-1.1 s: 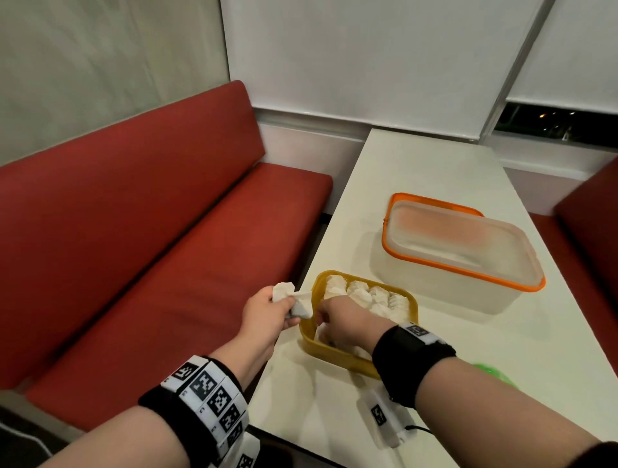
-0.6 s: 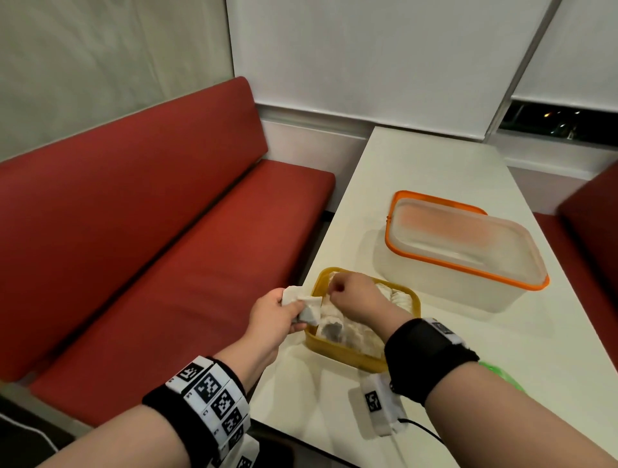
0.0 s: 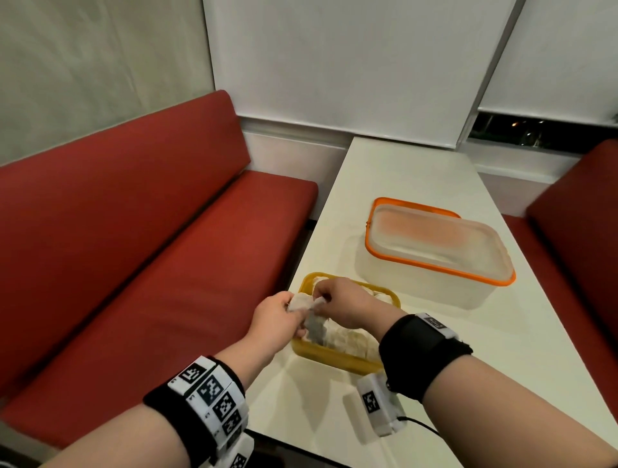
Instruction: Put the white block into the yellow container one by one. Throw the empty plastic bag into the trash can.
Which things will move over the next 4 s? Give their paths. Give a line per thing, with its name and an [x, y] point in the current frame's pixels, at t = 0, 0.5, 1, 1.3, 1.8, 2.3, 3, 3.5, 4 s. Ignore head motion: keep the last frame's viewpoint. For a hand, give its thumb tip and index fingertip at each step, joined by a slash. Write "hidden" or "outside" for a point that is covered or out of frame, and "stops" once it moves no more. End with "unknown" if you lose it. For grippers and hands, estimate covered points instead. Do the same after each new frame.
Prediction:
white block: [298, 303] [276, 307] [297, 306] [314, 321] [313, 331] stops
green and clear plastic bag: [476, 376] [476, 376] [476, 376] [476, 376] [476, 376] [476, 376] [476, 376] [512, 398] [498, 366]
left hand: [304, 309]/[303, 310] [272, 306]/[281, 299] [299, 308]/[301, 291] [309, 315]/[305, 289] [280, 332]/[282, 325] [281, 334]/[284, 327] [461, 371]/[462, 358] [471, 397]/[484, 384] [504, 350]/[508, 350]
right hand: [314, 308]/[315, 306] [310, 331]/[301, 326] [299, 299]/[301, 290] [315, 303]/[314, 303] [311, 320]/[309, 320] [308, 338]/[307, 323] [534, 400]/[537, 396] [527, 402]/[541, 407] [499, 393]/[484, 386]

